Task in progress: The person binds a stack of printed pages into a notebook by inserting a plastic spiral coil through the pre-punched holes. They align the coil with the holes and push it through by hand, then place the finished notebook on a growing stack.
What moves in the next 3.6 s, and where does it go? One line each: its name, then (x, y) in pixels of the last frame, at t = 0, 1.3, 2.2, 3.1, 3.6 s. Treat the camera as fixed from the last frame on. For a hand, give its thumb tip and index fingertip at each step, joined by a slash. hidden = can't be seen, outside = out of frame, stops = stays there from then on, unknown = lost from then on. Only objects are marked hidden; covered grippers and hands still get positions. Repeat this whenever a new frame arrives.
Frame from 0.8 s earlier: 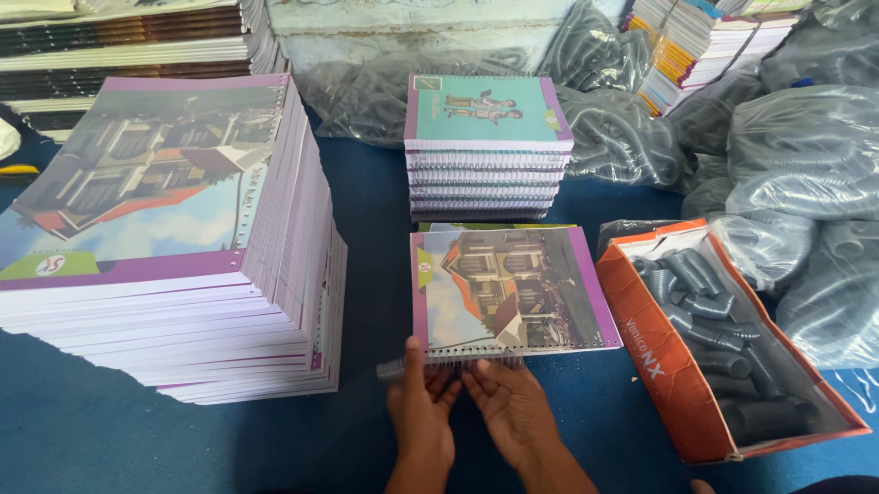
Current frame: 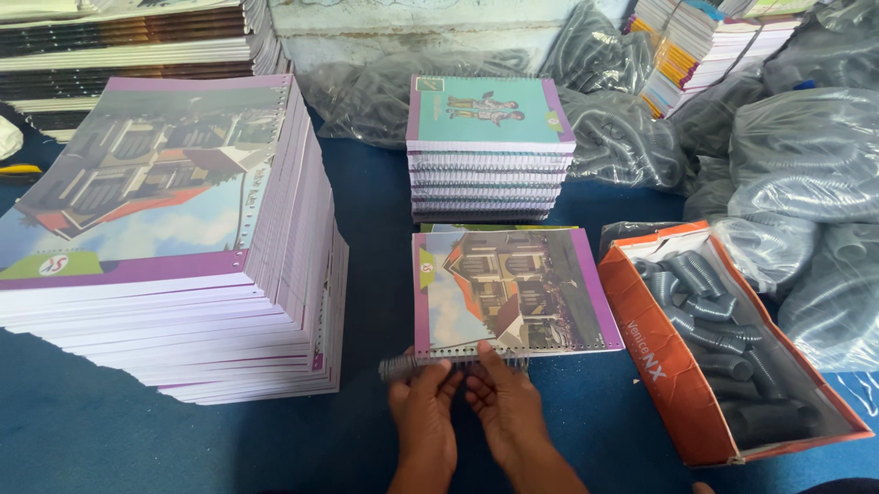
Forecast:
left hand: (441, 360)/(426, 349) (425, 365)/(415, 354) (425, 358)/(422, 354) (432, 342)/(437, 362) (431, 346)/(427, 359)
right hand: (484, 347)/(486, 361) (536, 339)/(515, 356) (514, 335)/(502, 357) (494, 363)/(494, 350) (514, 349)/(505, 355)

